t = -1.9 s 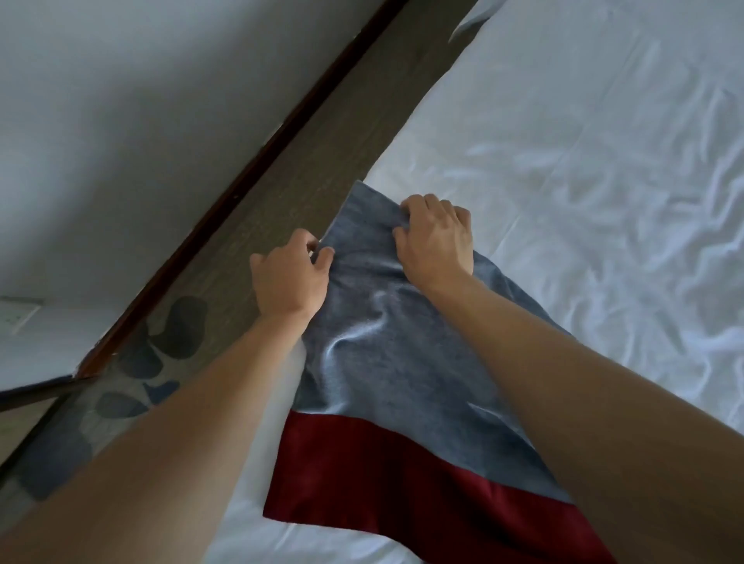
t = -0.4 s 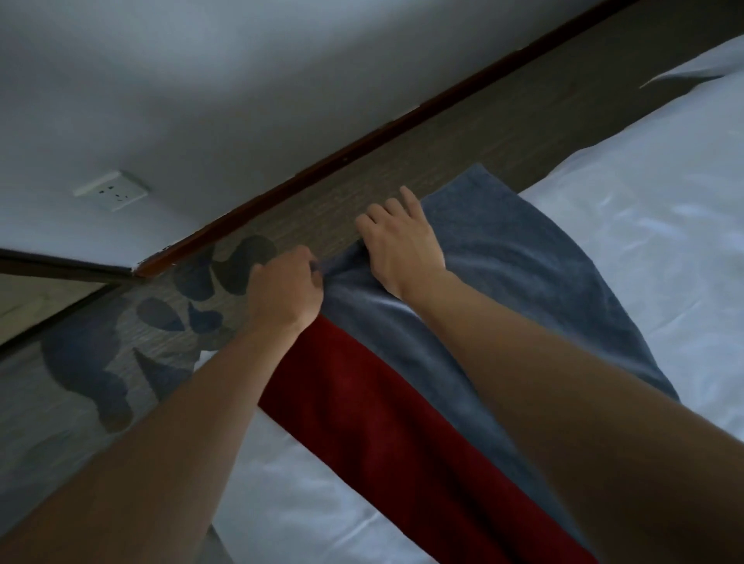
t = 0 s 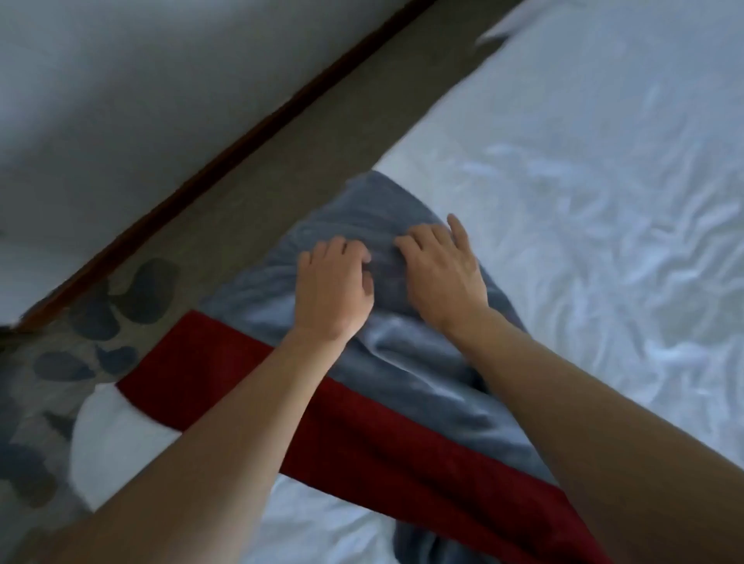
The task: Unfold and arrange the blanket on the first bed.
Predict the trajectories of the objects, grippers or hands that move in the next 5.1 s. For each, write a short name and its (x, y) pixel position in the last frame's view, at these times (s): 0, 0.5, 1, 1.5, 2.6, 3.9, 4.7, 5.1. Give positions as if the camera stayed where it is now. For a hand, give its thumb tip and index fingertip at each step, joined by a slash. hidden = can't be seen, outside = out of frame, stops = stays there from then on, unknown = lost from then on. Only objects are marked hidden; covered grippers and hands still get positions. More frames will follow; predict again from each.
blue-gray blanket with red stripe: (424, 401) (424, 401) (424, 401) (424, 401) (507, 423) (486, 412) (493, 413) (497, 425)
left hand: (359, 273)/(364, 261) (620, 479)/(619, 467) outside outside outside outside outside outside
right hand: (420, 263)/(409, 250) (656, 490)/(657, 458) outside outside outside outside outside outside

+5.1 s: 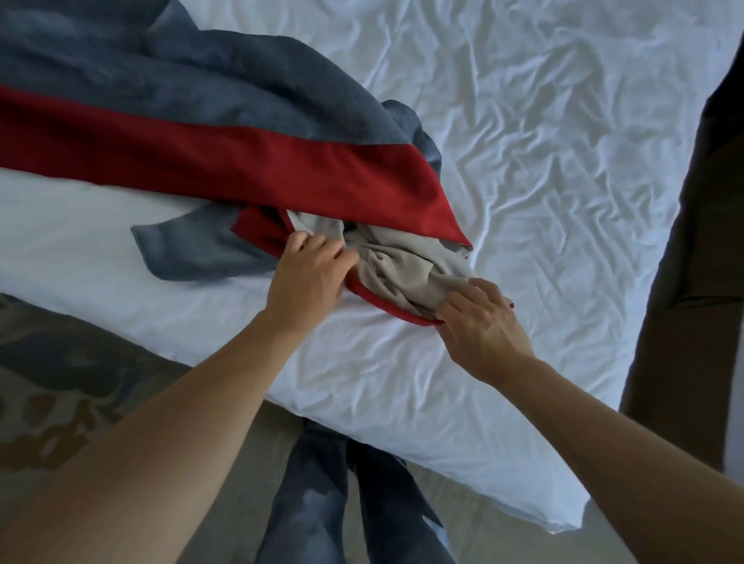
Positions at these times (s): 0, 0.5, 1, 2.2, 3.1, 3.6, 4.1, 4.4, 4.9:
blue-gray blanket with red stripe: (267, 151) (292, 154) (317, 160) (389, 186) (404, 187) (402, 202) (468, 193) (473, 204) (481, 217)
left hand: (337, 267)/(344, 270) (301, 264)/(318, 261) (393, 289)/(401, 290) (508, 272)/(507, 252) (497, 269)/(488, 274) (465, 305)/(473, 286) (607, 257)/(595, 246) (590, 291)/(564, 290) (595, 289)/(590, 293)
right hand: (438, 316)/(439, 312) (444, 321)/(438, 323) (490, 321)/(504, 290) (526, 275)/(534, 298) (524, 300)/(520, 293) (509, 337)/(523, 315) (647, 295)/(658, 281) (587, 340)/(589, 365) (629, 355)/(630, 350)

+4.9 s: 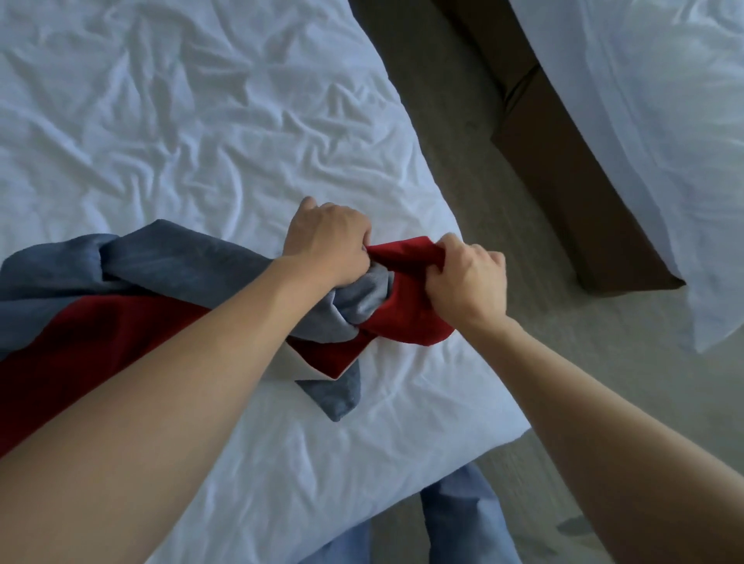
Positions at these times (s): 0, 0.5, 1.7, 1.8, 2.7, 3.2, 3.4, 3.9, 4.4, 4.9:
blue-gray blanket with red stripe: (174, 308) (305, 272) (381, 228) (408, 223) (459, 216) (437, 226) (435, 228) (392, 243) (378, 251) (378, 254)
left hand: (360, 241)/(362, 247) (473, 219)/(456, 225) (514, 258)/(496, 233) (529, 253)/(513, 229) (588, 208)/(587, 201) (575, 233)/(564, 224) (573, 246)/(567, 232) (540, 262)/(534, 256) (531, 276)/(521, 273) (525, 292)/(518, 291)
right hand: (442, 265)/(440, 259) (536, 267)/(528, 245) (542, 256)/(535, 235) (580, 249)/(578, 226) (619, 238)/(617, 234) (615, 256)/(604, 252) (580, 247)/(581, 251) (543, 263)/(544, 285) (525, 278)/(526, 287) (532, 269)/(532, 276)

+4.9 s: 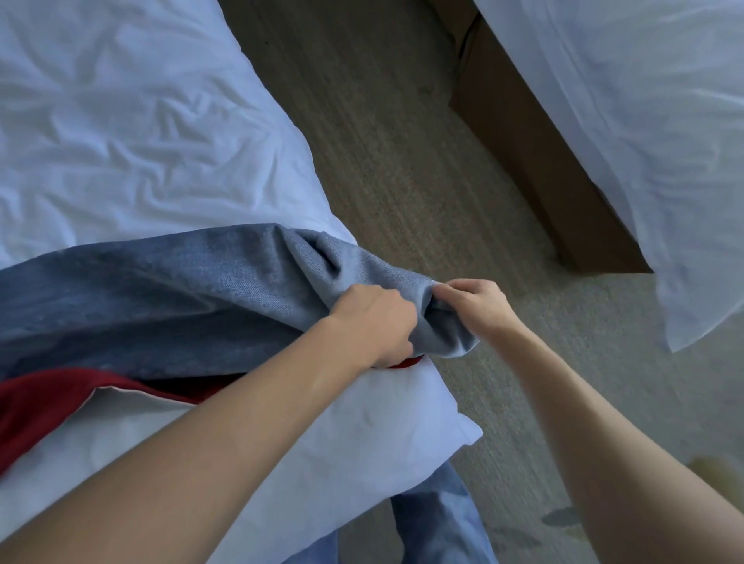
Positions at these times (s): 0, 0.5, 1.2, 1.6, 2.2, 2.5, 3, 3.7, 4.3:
blue-gray blanket with red stripe: (192, 314) (217, 308) (220, 305) (226, 311) (180, 270) (141, 273) (39, 359) (30, 417) (69, 413)
left hand: (409, 324)/(394, 327) (432, 257)/(434, 255) (423, 279)/(396, 287) (434, 289)/(409, 295) (346, 172)/(333, 166) (321, 178)/(307, 160) (220, 341)/(214, 342) (224, 435)/(232, 434) (270, 426)/(281, 416)
right hand: (433, 287)/(431, 297) (502, 281)/(496, 281) (485, 303)/(476, 299) (469, 299)/(464, 305) (445, 271)/(462, 242) (362, 298)/(356, 282) (309, 365)/(307, 365) (367, 371)/(359, 351) (362, 369)/(347, 364)

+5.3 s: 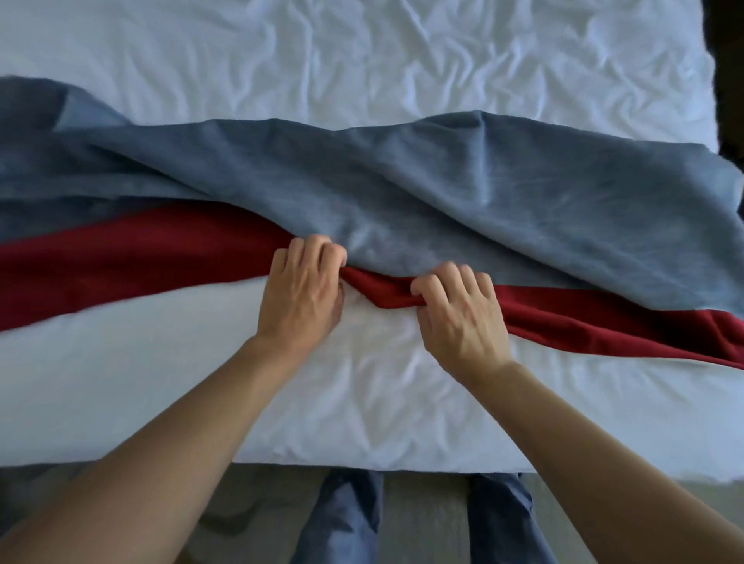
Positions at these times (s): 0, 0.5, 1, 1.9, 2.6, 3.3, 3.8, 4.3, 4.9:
blue-gray blanket with red stripe: (355, 209) (320, 203) (260, 225) (149, 216) (178, 226) (345, 249) (446, 267) (566, 266) (532, 273)
left hand: (322, 286)/(331, 268) (278, 268)/(286, 264) (264, 325)/(274, 325) outside (187, 328)/(204, 319) (406, 387)/(422, 377) (520, 400)/(539, 393) (742, 394)/outside outside
right hand: (439, 300)/(425, 292) (396, 293)/(389, 280) (359, 332)/(348, 322) (72, 307)/(63, 305) (295, 351)/(279, 328) (477, 384)/(467, 365) (613, 405)/(603, 392) outside outside

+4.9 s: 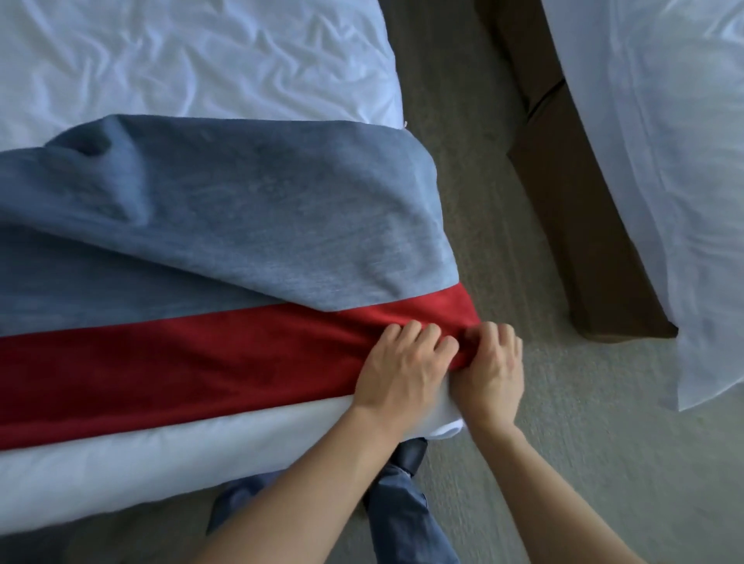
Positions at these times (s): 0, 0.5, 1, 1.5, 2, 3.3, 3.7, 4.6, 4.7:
blue-gray blanket with red stripe: (198, 267) (50, 264) (110, 241) (168, 234) (186, 211) (229, 242) (144, 246) (68, 259) (74, 262)
left hand: (432, 358)/(440, 365) (276, 229)/(276, 213) (311, 154)/(310, 151) (358, 136)/(356, 136) (376, 96)/(360, 107) (277, 86)/(255, 86) (132, 94)/(111, 93) outside outside
right hand: (465, 359)/(468, 349) (385, 229)/(385, 216) (361, 117)/(363, 131) (398, 145)/(396, 143) (402, 127)/(392, 125) (299, 61)/(296, 61) (231, 64)/(238, 65) outside outside

